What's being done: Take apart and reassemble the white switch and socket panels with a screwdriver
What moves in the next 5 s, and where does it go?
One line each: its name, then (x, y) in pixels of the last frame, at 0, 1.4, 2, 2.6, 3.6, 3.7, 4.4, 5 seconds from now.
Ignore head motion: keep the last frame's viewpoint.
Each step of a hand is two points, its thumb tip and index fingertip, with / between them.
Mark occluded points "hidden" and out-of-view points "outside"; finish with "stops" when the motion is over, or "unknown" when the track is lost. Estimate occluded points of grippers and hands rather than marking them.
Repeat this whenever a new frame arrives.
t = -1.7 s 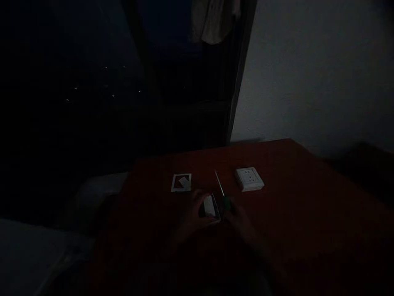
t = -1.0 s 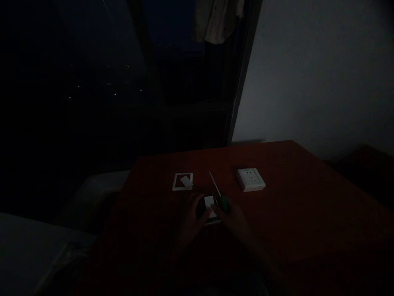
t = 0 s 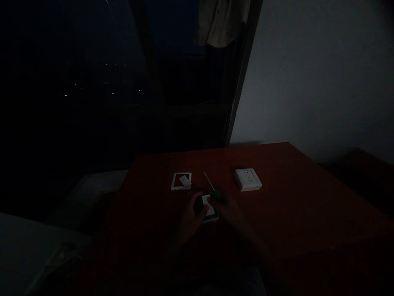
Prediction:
white switch rocker: (185, 181) (185, 181) (192, 189) (198, 206) stops
left hand: (206, 206)/(205, 193) (190, 185)/(187, 174) (193, 197)/(195, 180) (199, 217)/(200, 196) (196, 206)/(193, 195) stops
right hand: (211, 198)/(210, 198) (216, 198)/(215, 206) (216, 199)/(215, 206) (216, 200)/(215, 206) (202, 202)/(211, 192) (202, 202)/(211, 194) (203, 198)/(211, 190) (203, 197)/(210, 194)

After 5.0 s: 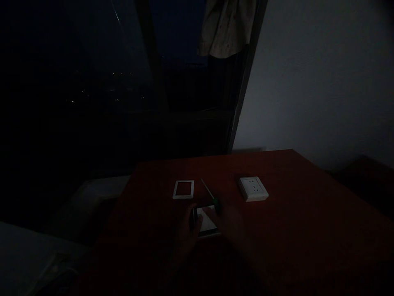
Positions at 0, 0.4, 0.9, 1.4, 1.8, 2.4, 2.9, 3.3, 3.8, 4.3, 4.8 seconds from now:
green-handled screwdriver: (214, 199) (221, 200) (223, 201) stops
white square switch frame: (183, 189) (183, 189) (184, 189) (187, 190) (204, 204) (211, 218) (211, 218) (211, 219) (211, 219) (212, 219) (211, 224)
left hand: (200, 216)/(197, 205) (197, 213)/(194, 202) (181, 204)/(187, 183) (189, 199)/(192, 178) (204, 218)/(206, 191) (212, 237)/(214, 207) (212, 238)/(213, 205) (211, 238)/(210, 205) (212, 240)/(212, 207) (212, 238)/(214, 206) (212, 245)/(213, 211)
right hand: (208, 207)/(215, 204) (218, 206)/(217, 210) (221, 210)/(219, 208) stops

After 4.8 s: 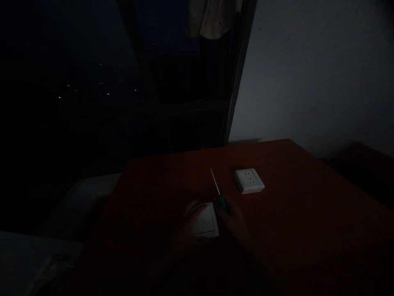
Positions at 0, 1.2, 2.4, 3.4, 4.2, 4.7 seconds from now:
green-handled screwdriver: (220, 195) (272, 202) (248, 196) stops
white switch base with dark inner plate: (205, 220) (231, 183) stops
white square switch frame: (205, 220) (232, 181) stops
white switch rocker: (208, 219) (235, 181) stops
white switch rocker: (199, 220) (228, 182) stops
left hand: (206, 240)/(207, 206) (236, 196)/(233, 173) (210, 207)/(207, 189) (207, 215)/(212, 203) (208, 214)/(211, 213) (207, 213)/(211, 212)
right hand: (216, 205)/(214, 202) (282, 214)/(273, 203) (259, 202)/(248, 195) (205, 211)/(201, 215) (205, 207)/(206, 222) (206, 207)/(204, 219)

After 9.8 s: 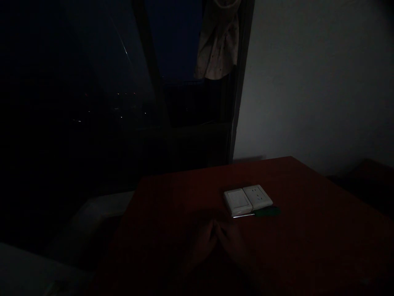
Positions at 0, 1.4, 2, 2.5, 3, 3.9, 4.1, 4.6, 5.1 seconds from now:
right hand: (215, 223)/(212, 235) (215, 223)/(211, 235) (214, 223)/(211, 235) (215, 223)/(212, 237) (215, 223)/(212, 235) (215, 224)/(211, 235) (215, 223)/(212, 235) (250, 220)/(244, 213) (262, 222)/(253, 213)

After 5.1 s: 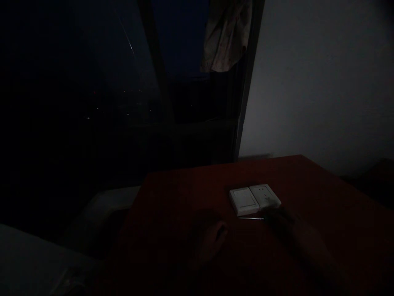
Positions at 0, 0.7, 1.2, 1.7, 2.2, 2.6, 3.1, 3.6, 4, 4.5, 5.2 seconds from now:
green-handled screwdriver: (266, 219) (284, 191) (273, 191) (246, 199) (251, 204) (251, 253) (247, 255) (243, 252) (244, 250) (243, 248) (249, 247)
white switch base with dark inner plate: (244, 201) (243, 202) (240, 203) (211, 213) (213, 215) stops
white square switch frame: (244, 199) (243, 200) (240, 200) (211, 211) (212, 213) (212, 214) (212, 213) (211, 213) (211, 213) (210, 212) (187, 203)
white switch rocker: (247, 198) (247, 199) (243, 200) (214, 210) stops
white switch rocker: (239, 200) (239, 200) (235, 201) (206, 212) (207, 214) stops
white socket panel: (265, 197) (264, 198) (260, 200) (234, 209) stops
right hand: (277, 223)/(266, 213) (287, 201)/(284, 195) (268, 195)/(268, 201) (244, 204)/(244, 207) (254, 215)/(252, 208) (259, 270)/(253, 251) (258, 276)/(248, 255) (252, 274)/(244, 253) (250, 259)/(242, 246) (250, 256)/(242, 245) (256, 258)/(248, 246)

